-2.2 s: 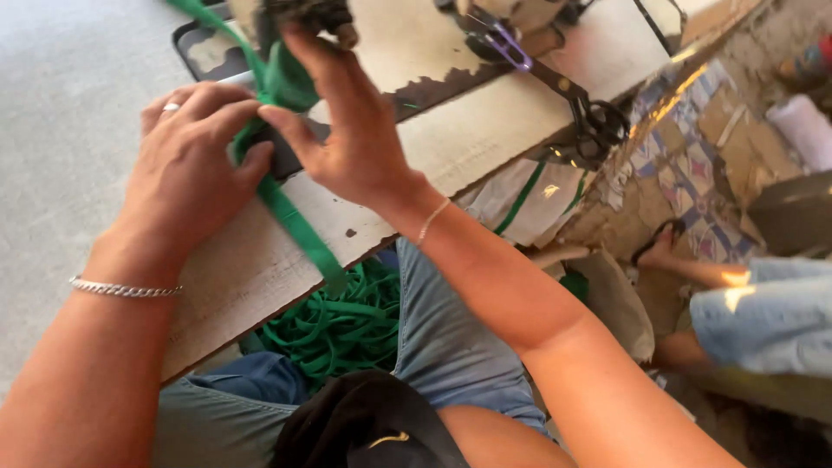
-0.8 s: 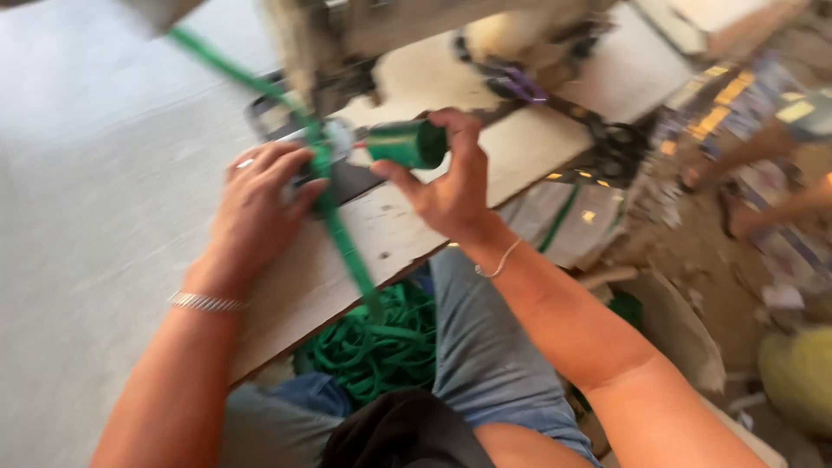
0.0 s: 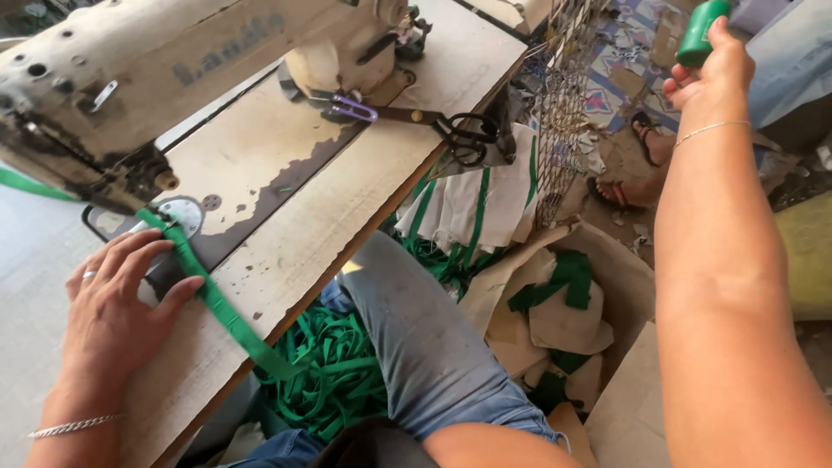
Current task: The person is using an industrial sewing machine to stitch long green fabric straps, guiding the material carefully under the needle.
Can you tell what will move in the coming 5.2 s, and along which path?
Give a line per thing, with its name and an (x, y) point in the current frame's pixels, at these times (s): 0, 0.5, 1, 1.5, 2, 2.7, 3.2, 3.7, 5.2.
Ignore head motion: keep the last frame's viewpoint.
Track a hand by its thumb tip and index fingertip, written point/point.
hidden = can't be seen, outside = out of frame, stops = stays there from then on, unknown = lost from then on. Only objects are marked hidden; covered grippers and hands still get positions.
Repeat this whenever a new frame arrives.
green thread spool: (702, 32) (729, 29) hidden hidden hidden hidden hidden hidden hidden
left hand: (199, 283)/(171, 245) (205, 283)/(167, 239) (212, 285)/(163, 241) (204, 272)/(165, 241) (207, 268)/(170, 248) (194, 259)/(153, 229) (235, 291)/(212, 270) (234, 291)/(207, 269) (235, 289)/(204, 268)

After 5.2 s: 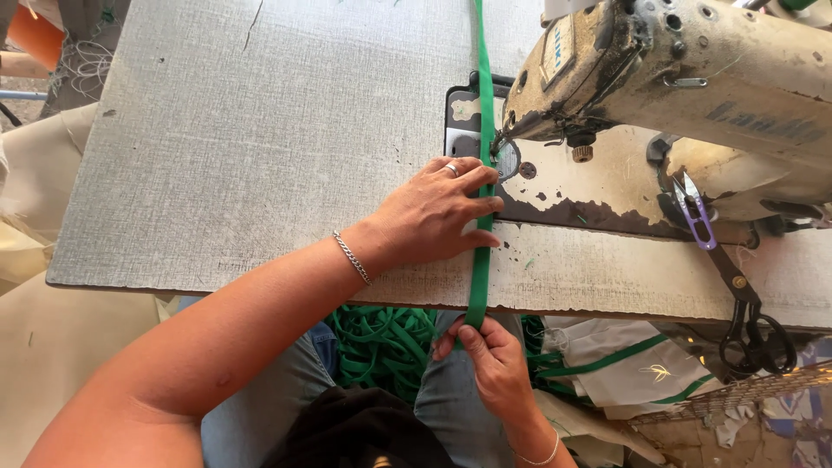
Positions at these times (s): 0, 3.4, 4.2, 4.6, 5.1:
long green fabric strap: (486, 195) (449, 214) (467, 187) stops
thin green sewing thread: hidden hidden (578, 142) (583, 149) (593, 123)
left hand: (497, 245)/(495, 208) (469, 335)/(445, 285) (594, 138)/(593, 122) (604, 159)/(575, 147) (602, 124)/(595, 117)

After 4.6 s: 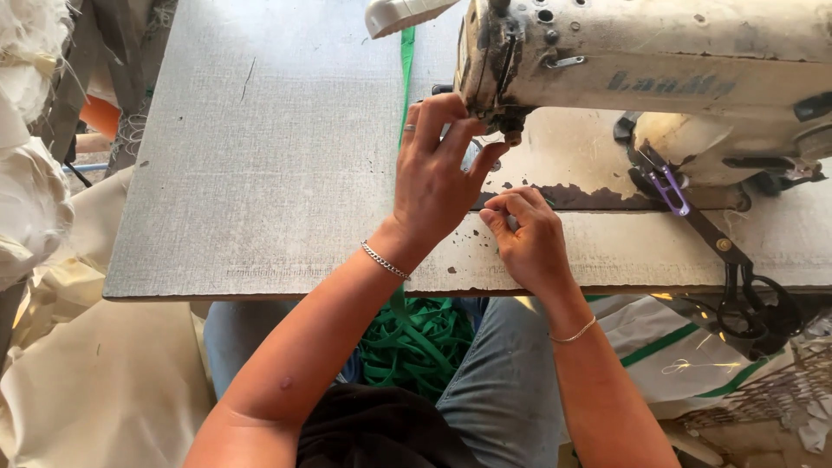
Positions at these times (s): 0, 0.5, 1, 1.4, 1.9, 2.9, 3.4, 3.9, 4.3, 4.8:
long green fabric strap: (403, 124) (403, 124) (403, 124) (403, 124) (403, 124) (403, 124) (403, 124) (389, 189) (387, 181) (393, 186)
thin green sewing thread: (491, 135) (491, 112) (460, 153) (427, 217) (447, 141) hidden hidden (471, 275) (444, 291) (444, 291)
left hand: (509, 141)/(478, 134) (496, 111)/(486, 106) (477, 188)/(468, 205) (355, 348)/(346, 368) (380, 319)/(373, 326) (447, 427)/(489, 410) (424, 359)/(429, 377) (407, 211)/(374, 200) (387, 194)/(377, 192) (397, 209)/(395, 212)
right hand: (486, 210)/(488, 208) (484, 212)/(489, 211) (484, 209)/(486, 208) (496, 195)/(490, 192) (466, 122)/(452, 147) (482, 394)/(474, 387) unknown

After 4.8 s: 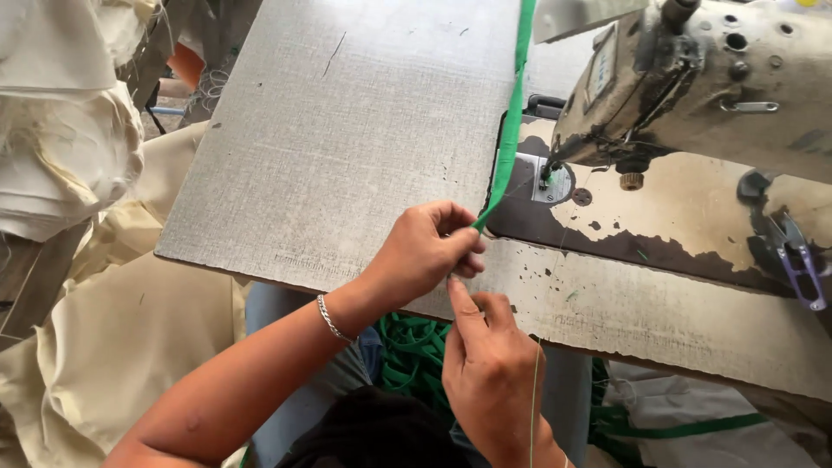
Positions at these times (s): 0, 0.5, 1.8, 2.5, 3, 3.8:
long green fabric strap: (489, 211) (485, 211) (508, 180) stops
thin green sewing thread: (537, 351) (537, 351) (537, 351) (572, 211) (550, 172) (546, 153)
right hand: (464, 314)/(453, 277) (434, 323)/(444, 277) (498, 371)/(500, 353) (603, 214)/(610, 212) (602, 172)/(606, 156) (596, 174)/(604, 177)

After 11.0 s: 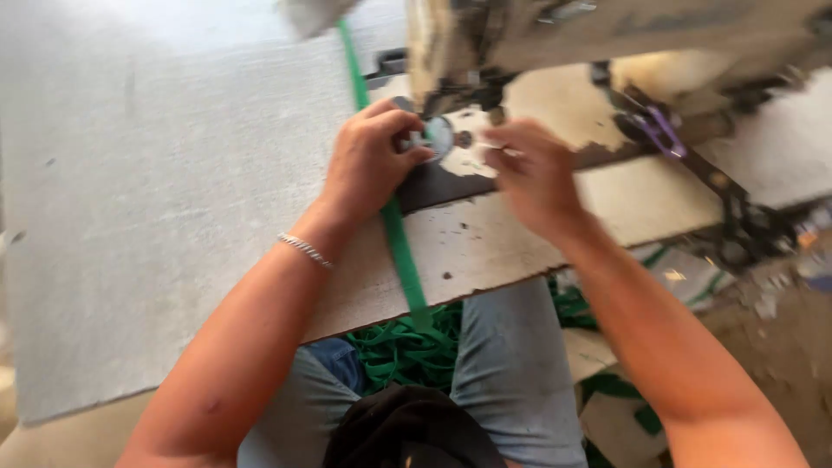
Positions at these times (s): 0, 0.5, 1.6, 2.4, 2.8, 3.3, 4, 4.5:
long green fabric strap: (391, 214) (391, 214) (391, 214) (376, 164) (402, 183) (426, 168) stops
thin green sewing thread: (455, 138) (422, 134) hidden hidden hidden hidden hidden hidden
left hand: (427, 157)/(419, 129) (422, 152)/(410, 134) (484, 249)/(481, 253) (395, 198)/(378, 149) (426, 254)/(399, 171) (445, 200)/(412, 120) (441, 197)/(413, 120) (445, 195)/(418, 114)
right hand: (493, 154)/(494, 130) (426, 138)/(437, 135) (522, 201)/(511, 201) (512, 120)/(493, 113) (426, 229)/(415, 184) (442, 166)/(440, 143) (451, 136)/(469, 115) (678, 104)/(721, 86)

